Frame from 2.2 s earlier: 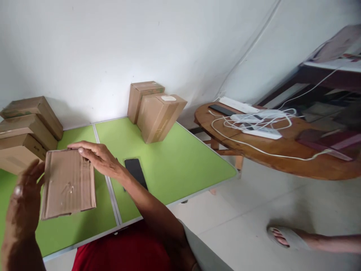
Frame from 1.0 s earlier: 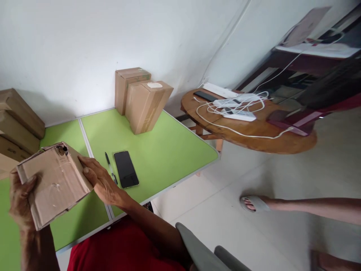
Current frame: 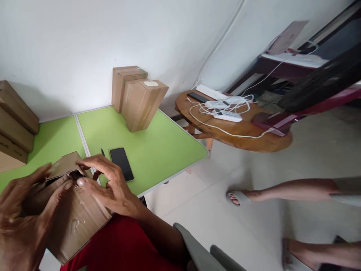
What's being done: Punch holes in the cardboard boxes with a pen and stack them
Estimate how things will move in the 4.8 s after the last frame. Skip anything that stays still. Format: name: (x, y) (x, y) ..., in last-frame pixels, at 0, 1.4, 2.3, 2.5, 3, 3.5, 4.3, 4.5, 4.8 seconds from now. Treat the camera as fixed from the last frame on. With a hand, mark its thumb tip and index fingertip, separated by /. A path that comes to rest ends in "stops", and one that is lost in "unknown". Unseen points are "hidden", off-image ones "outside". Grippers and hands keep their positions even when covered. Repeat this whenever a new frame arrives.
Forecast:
small cardboard box with torn corner: (71, 209) (73, 208) (73, 208) (74, 208) (72, 204) (72, 209) (74, 209) (72, 213) (63, 235)
black and clear pen: (103, 154) (124, 173) hidden hidden (103, 156) (99, 163) (99, 163) hidden hidden
left hand: (66, 184)/(50, 169) (48, 182)/(58, 175) (47, 183)/(57, 175) (47, 183)/(57, 176) (48, 183)/(54, 171) (48, 187)/(55, 173) (46, 184)/(54, 175) (45, 184)/(54, 174) (44, 185)/(53, 178)
right hand: (80, 180)/(74, 167) (117, 169)/(103, 168) (99, 178)/(100, 188) (103, 165)/(103, 172) (102, 162)/(103, 165) (116, 174)/(126, 164) (135, 179)/(128, 171) (146, 213)/(110, 178) (116, 221)/(82, 184)

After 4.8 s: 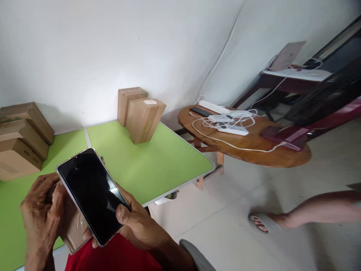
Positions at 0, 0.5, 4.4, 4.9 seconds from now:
small cardboard box with torn corner: (73, 226) (78, 211) hidden hidden
long cardboard box with white label: (146, 120) (146, 120) (160, 121) (161, 124)

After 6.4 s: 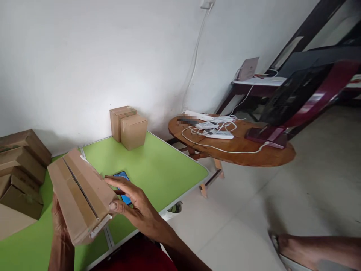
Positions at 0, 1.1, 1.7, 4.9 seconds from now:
long cardboard box with white label: (81, 194) (90, 179) (91, 187) (77, 233)

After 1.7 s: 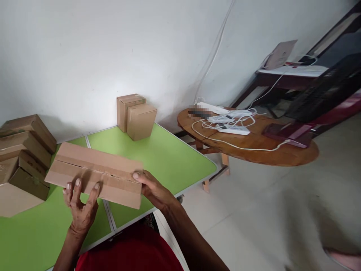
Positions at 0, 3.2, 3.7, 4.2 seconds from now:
long cardboard box with white label: (95, 175) (81, 216) (77, 224) hidden
black and clear pen: (110, 173) (110, 173) (109, 175) (119, 156)
left hand: (92, 192)/(93, 186) (67, 191)/(58, 178) (61, 198)/(57, 196) unknown
right hand: (132, 174)/(122, 169) (78, 181)/(81, 164) (110, 175)/(105, 176) (109, 162)/(106, 165)

